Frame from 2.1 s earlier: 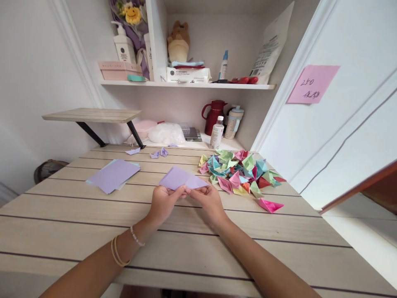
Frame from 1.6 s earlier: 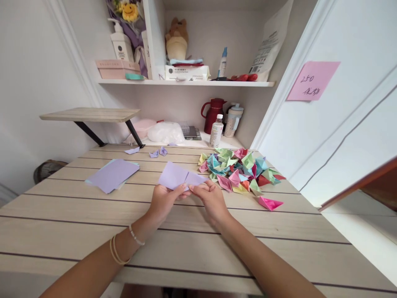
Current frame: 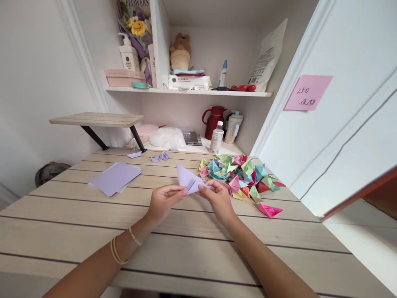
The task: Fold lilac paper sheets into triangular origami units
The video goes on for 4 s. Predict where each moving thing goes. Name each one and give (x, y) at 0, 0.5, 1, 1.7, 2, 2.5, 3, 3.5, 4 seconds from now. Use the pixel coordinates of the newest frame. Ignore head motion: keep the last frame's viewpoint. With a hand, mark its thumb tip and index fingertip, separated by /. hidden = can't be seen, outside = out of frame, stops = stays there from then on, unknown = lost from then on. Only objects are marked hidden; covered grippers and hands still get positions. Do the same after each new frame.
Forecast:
folded lilac origami paper: (190, 180) (193, 182) (189, 184) (189, 185) (188, 184) (183, 181) (193, 192) (194, 199) (196, 197)
left hand: (186, 195)/(186, 189) (188, 195)/(186, 192) (190, 196)/(189, 192) (189, 196)/(189, 189) (188, 195)/(187, 189) (182, 191)/(180, 189) (187, 197)/(188, 195) (189, 204)/(191, 202) (187, 197)/(189, 193)
right hand: (202, 187)/(205, 188) (202, 185)/(204, 189) (199, 188)/(204, 192) (194, 195)/(200, 181) (204, 186)/(209, 176) (227, 173)/(229, 171) (201, 192)/(196, 191) (199, 196)/(195, 191) (202, 199)/(195, 188)

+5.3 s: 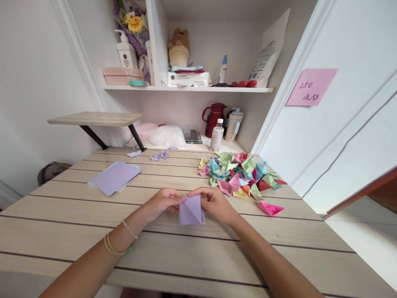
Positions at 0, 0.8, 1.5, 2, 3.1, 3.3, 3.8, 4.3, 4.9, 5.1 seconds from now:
folded lilac origami paper: (192, 210) (193, 201) (188, 206) (189, 196) (189, 198) (189, 199) (193, 196) (190, 193) (191, 197) (192, 199)
left hand: (186, 198)/(187, 202) (185, 196)/(185, 197) (185, 193)/(184, 199) (181, 192)/(183, 183) (185, 194)/(186, 192) (184, 192)/(185, 194) (186, 206)/(188, 192) (180, 188)/(182, 189) (183, 192)/(185, 188) (185, 194)/(186, 189)
right hand: (199, 203)/(188, 196) (193, 198)/(191, 193) (196, 196)/(195, 198) (198, 189)/(199, 189) (193, 207)/(189, 192) (191, 204)/(189, 192) (195, 197)/(191, 191) (199, 191)/(197, 192) (197, 192)/(196, 189) (196, 194)/(196, 190)

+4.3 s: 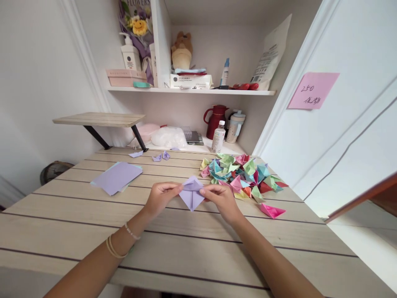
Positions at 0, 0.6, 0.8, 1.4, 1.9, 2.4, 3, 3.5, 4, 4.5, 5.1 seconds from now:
folded lilac origami paper: (192, 194) (193, 198) (194, 200) (191, 201) (190, 199) (192, 204) (192, 206) (195, 201) (202, 195) (198, 198) (192, 195)
left hand: (182, 189)/(184, 190) (185, 193)/(187, 189) (187, 195)/(188, 189) (189, 203)/(188, 198) (186, 194)/(188, 199) (187, 195)/(189, 193) (188, 196)/(189, 195) (189, 197)/(189, 201) (182, 186)/(185, 195) (188, 199)/(187, 198) (188, 195)/(186, 201)
right hand: (201, 192)/(199, 193) (199, 192)/(198, 190) (198, 194)/(198, 191) (197, 199)/(196, 188) (197, 194)/(197, 196) (196, 197)/(201, 199) (193, 202)/(196, 191) (197, 199)/(201, 188) (203, 193)/(208, 184) (200, 196)/(205, 184) (199, 194)/(201, 187)

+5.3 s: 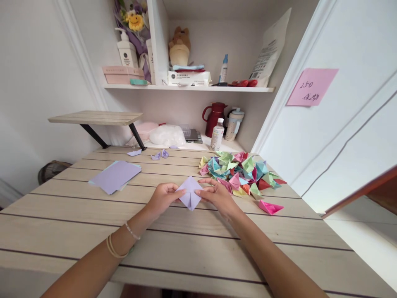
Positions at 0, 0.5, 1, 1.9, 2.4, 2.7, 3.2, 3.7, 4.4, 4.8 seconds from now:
folded lilac origami paper: (190, 193) (189, 206) (183, 178) (191, 189) (190, 185) (193, 190) (196, 186) (195, 186) (192, 190) (188, 199)
left hand: (187, 191)/(183, 197) (189, 201)/(188, 198) (182, 186)/(183, 180) (182, 191)/(183, 187) (182, 189)/(182, 193) (185, 191)/(183, 198) (187, 199)/(185, 191) (185, 191)/(182, 189) (188, 195)/(185, 194) (188, 197)/(189, 188)
right hand: (199, 192)/(200, 184) (198, 193)/(193, 184) (192, 193)/(192, 192) (200, 193)/(198, 187) (199, 188)/(199, 192) (193, 195)/(194, 195) (196, 192)/(196, 191) (195, 192)/(198, 195) (198, 190)/(195, 184) (199, 196)/(194, 194)

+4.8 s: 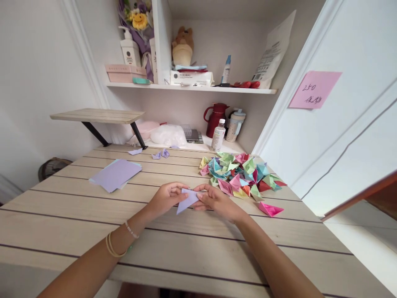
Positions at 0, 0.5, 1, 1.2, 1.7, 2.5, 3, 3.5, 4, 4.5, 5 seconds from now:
folded lilac origami paper: (189, 199) (190, 198) (190, 196) (189, 191) (189, 191) (188, 191) (193, 199) (190, 205) (198, 198) (199, 196) (196, 199)
left hand: (188, 196)/(189, 188) (189, 195)/(186, 200) (188, 192)/(187, 190) (185, 188)/(184, 189) (185, 189)/(183, 189) (185, 189)/(182, 189) (188, 196)/(185, 192) (188, 196)/(189, 194) (187, 192)/(182, 184) (192, 197)/(190, 196) (194, 199)/(192, 196)
right hand: (200, 196)/(194, 194) (204, 185)/(203, 188) (203, 185)/(197, 189) (197, 192)/(192, 190) (196, 192)/(191, 191) (196, 193)/(189, 192) (194, 202)/(189, 197) (196, 202)/(184, 194) (203, 191)/(200, 196) (201, 193)/(198, 198) (197, 197)/(196, 204)

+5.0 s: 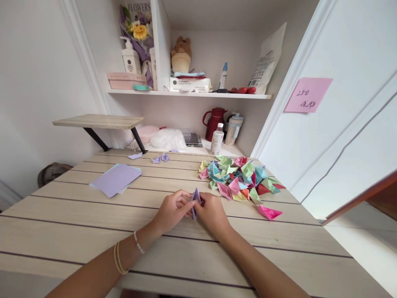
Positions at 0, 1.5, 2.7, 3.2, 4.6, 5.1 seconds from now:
folded lilac origami paper: (195, 203) (191, 200) (192, 206) (190, 190) (191, 187) (188, 201)
left hand: (194, 203)/(192, 200) (187, 196)/(187, 193) (190, 201)/(190, 195) (185, 191)/(181, 195) (184, 194)/(184, 195) (189, 200)/(190, 193)
right hand: (197, 201)/(196, 208) (194, 207)/(192, 197) (196, 199)/(194, 196) (194, 196)/(195, 195) (199, 192)/(197, 192) (194, 198)/(191, 194)

